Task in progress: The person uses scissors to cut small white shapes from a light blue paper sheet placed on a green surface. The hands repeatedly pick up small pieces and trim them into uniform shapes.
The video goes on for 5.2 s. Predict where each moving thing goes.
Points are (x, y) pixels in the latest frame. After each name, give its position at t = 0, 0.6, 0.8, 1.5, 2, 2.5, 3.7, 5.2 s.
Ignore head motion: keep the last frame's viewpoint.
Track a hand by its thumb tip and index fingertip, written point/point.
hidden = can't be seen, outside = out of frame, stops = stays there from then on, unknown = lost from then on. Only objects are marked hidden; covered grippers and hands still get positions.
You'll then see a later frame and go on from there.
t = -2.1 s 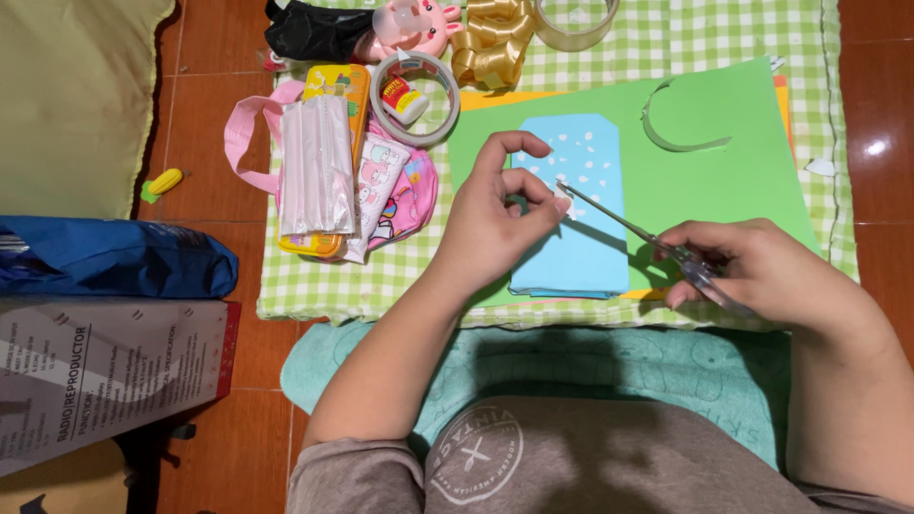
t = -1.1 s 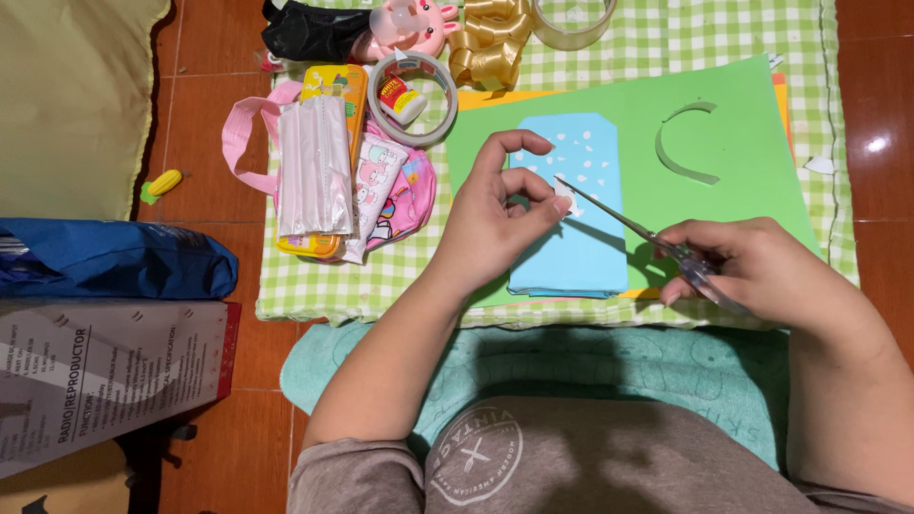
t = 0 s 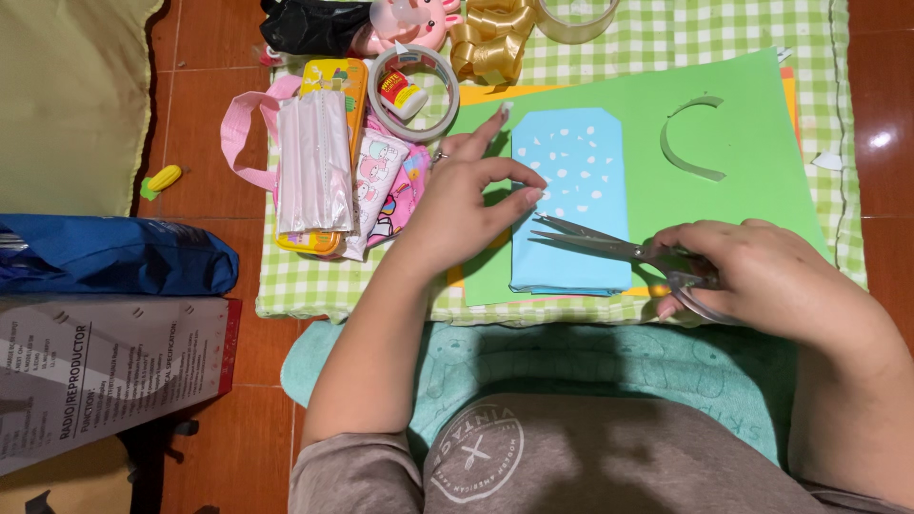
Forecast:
metal scissors with clear handles: (643, 254) (645, 257) (645, 256) (647, 258) (652, 265) (660, 266) (660, 259) (650, 257)
small white paper scrap: (506, 107) (519, 113) (523, 112) (524, 114) (527, 111) (532, 112) hidden (545, 139)
left hand: (536, 202)/(538, 186) (547, 206)/(543, 166) (548, 211)/(544, 165) (548, 220)/(547, 162) (548, 226)/(550, 161) (549, 227)/(550, 160) (543, 225)/(553, 149) (527, 236)/(534, 224)
right hand: (658, 305)/(655, 242) (657, 311)/(655, 267) (653, 315)/(653, 262) (661, 324)/(658, 257) (694, 330)/(651, 278) (731, 350)/(645, 293) (714, 330)/(651, 281) (704, 296)/(681, 244)

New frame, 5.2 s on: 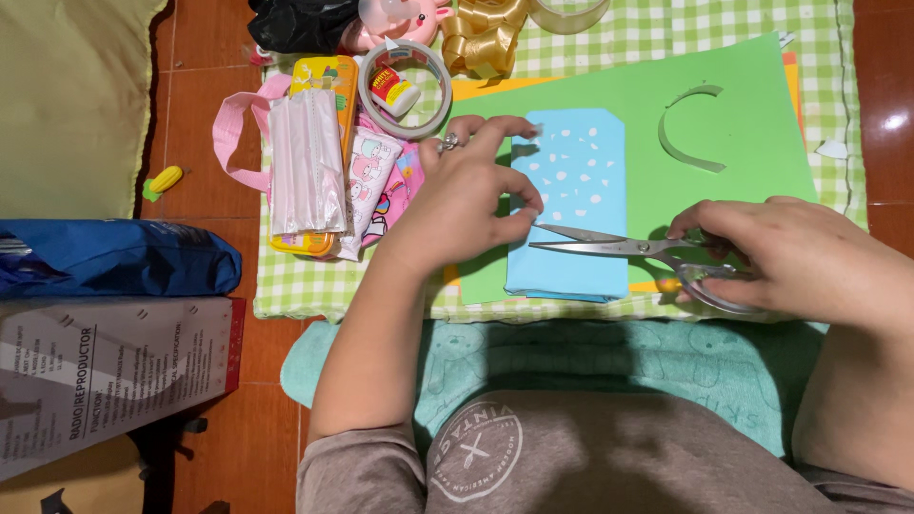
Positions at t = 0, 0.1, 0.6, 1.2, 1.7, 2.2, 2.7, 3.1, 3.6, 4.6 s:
metal scissors with clear handles: (648, 247) (649, 249) (649, 249) (658, 262) stops
small white paper scrap: (537, 130) (546, 131) (551, 130) (547, 129) (532, 115) (529, 112) (529, 113) (505, 114) hidden hidden
left hand: (522, 229)/(528, 217) (524, 234)/(531, 222) (530, 229)/(533, 219) (532, 222)/(533, 213) (532, 211)/(528, 196) (539, 214)/(538, 170) (541, 218)/(542, 167) (530, 212)/(523, 156) (533, 213)/(527, 159) (476, 156)/(468, 152)
right hand: (703, 286)/(679, 233) (694, 290)/(675, 233) (690, 293)/(677, 234) (710, 306)/(693, 244) (710, 303)/(699, 245) (704, 302)/(696, 245) (706, 302)/(693, 243) stops

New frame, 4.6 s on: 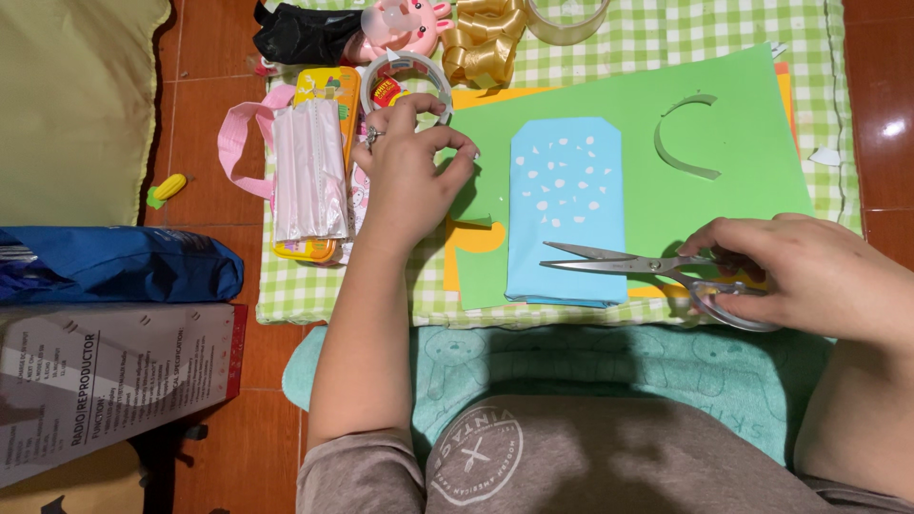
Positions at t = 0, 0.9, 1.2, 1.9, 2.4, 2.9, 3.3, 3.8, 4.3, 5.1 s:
metal scissors with clear handles: (660, 266) (652, 220) (639, 229) (635, 228) (675, 165) (662, 166) (651, 164) (704, 148) (677, 170) (622, 239)
small white paper scrap: hidden (515, 134) (531, 148) (518, 145) (582, 206) (602, 226) (609, 216) (624, 197) (569, 173) (581, 183)
left hand: (474, 161)/(466, 157) (503, 149)/(478, 100) (515, 156)/(512, 140) (525, 171)/(505, 134) (584, 222)/(562, 163) (587, 243)/(587, 178) (578, 238)/(579, 175) (582, 210)/(578, 180) (552, 188)/(544, 180) (569, 197)/(564, 191)
right hand: (704, 302)/(685, 249) (662, 281)/(650, 224) (651, 292)/(637, 234) (652, 287)/(636, 231) (632, 235)/(658, 170) (620, 224)/(644, 166) (611, 222)/(641, 155) (629, 189)/(661, 136) (634, 254)/(645, 186) (618, 305)/(599, 260)

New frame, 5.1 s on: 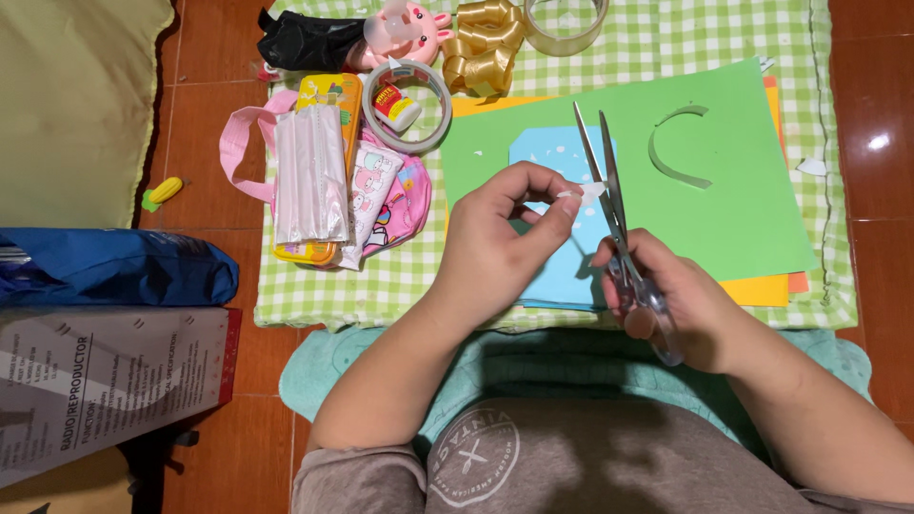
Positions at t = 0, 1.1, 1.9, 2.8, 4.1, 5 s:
left hand: (574, 204)/(568, 198) (578, 207)/(572, 201) (569, 212)/(549, 190) (568, 219)/(550, 176) (585, 202)/(577, 197) (581, 205)/(571, 206)
right hand: (618, 311)/(600, 266) (622, 309)/(606, 267) (621, 329)/(608, 273) (624, 330)/(613, 280) (623, 323)/(611, 263) (642, 318)/(627, 270)

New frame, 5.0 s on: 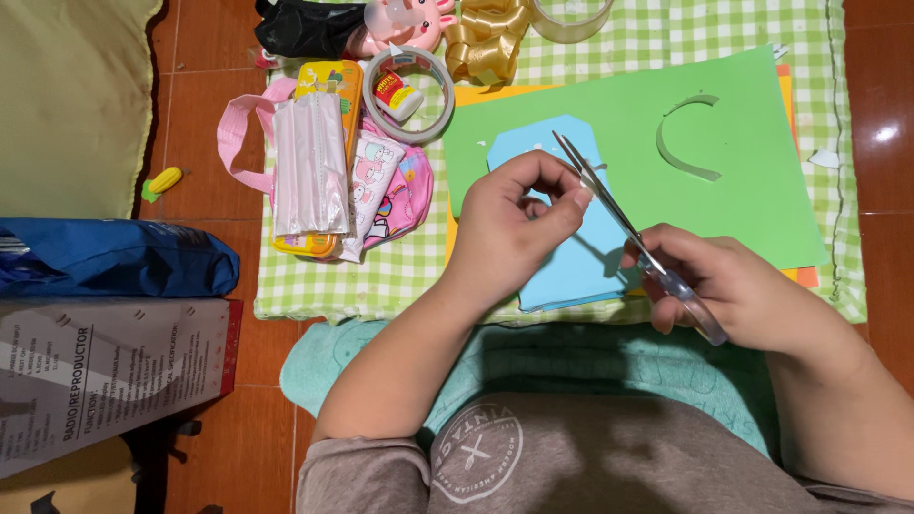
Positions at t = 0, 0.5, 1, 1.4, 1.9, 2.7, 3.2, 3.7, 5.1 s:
metal scissors with clear handles: (638, 244) (645, 245) (630, 239) (635, 237) (641, 239) (643, 247) (645, 247) (645, 247) (655, 254)
small white paper scrap: (588, 177) (587, 181) (585, 168) (576, 172) (582, 178) (596, 187) (596, 186) (611, 184) (586, 156)
left hand: (584, 200)/(575, 200) (576, 208)/(574, 204) (577, 189)/(568, 189) (579, 189)/(570, 189) (574, 180)/(567, 183) (594, 207)/(584, 201) (586, 208)/(579, 196) (590, 211)/(587, 202) (573, 178)/(569, 175)
right hand: (646, 316)/(631, 266) (650, 312)/(639, 255) (632, 309)/(626, 260) (641, 314)/(630, 262) (646, 310)/(628, 265) (643, 329)/(631, 268) (649, 321)/(632, 271) (651, 325)/(631, 259) (675, 312)/(642, 288)

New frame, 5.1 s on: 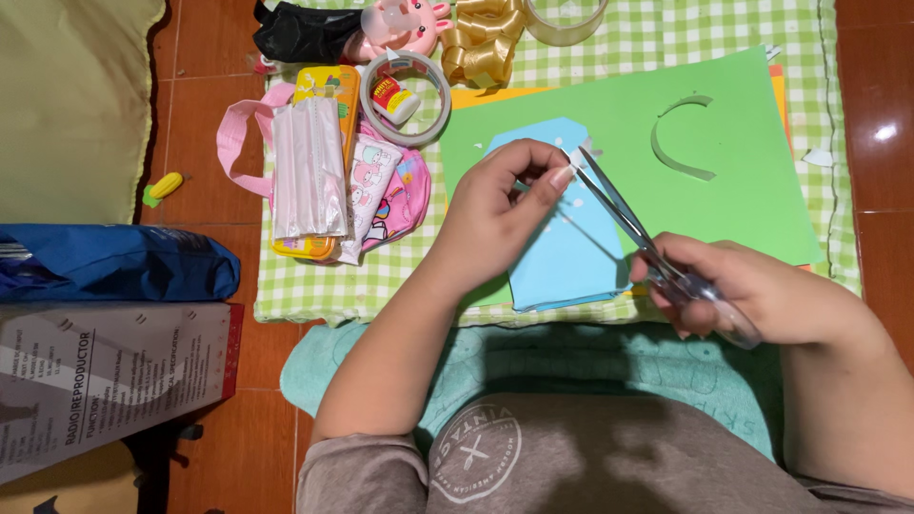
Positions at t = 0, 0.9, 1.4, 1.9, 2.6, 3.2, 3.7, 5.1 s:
metal scissors with clear handles: (651, 253) (642, 243) (643, 242) (642, 236) (685, 182) (679, 187) (673, 192) (652, 217)
small white paper scrap: (581, 156) (602, 177) (603, 175) (602, 171) (668, 114) (658, 121) (651, 129) (604, 163)
left hand: (568, 177)/(565, 174) (576, 189)/(574, 188) (576, 182)/(571, 183) (576, 180)/(569, 180) (586, 212)/(585, 210) (591, 210)/(586, 202) (593, 213)/(586, 193) (585, 183)/(584, 164)
right hand: (672, 310)/(639, 286) (646, 305)/(630, 270) (649, 306)/(628, 266) (651, 288)/(635, 258) (676, 239)/(674, 209) (674, 244)/(670, 211) (668, 250)/(667, 218) (670, 256)/(648, 223)

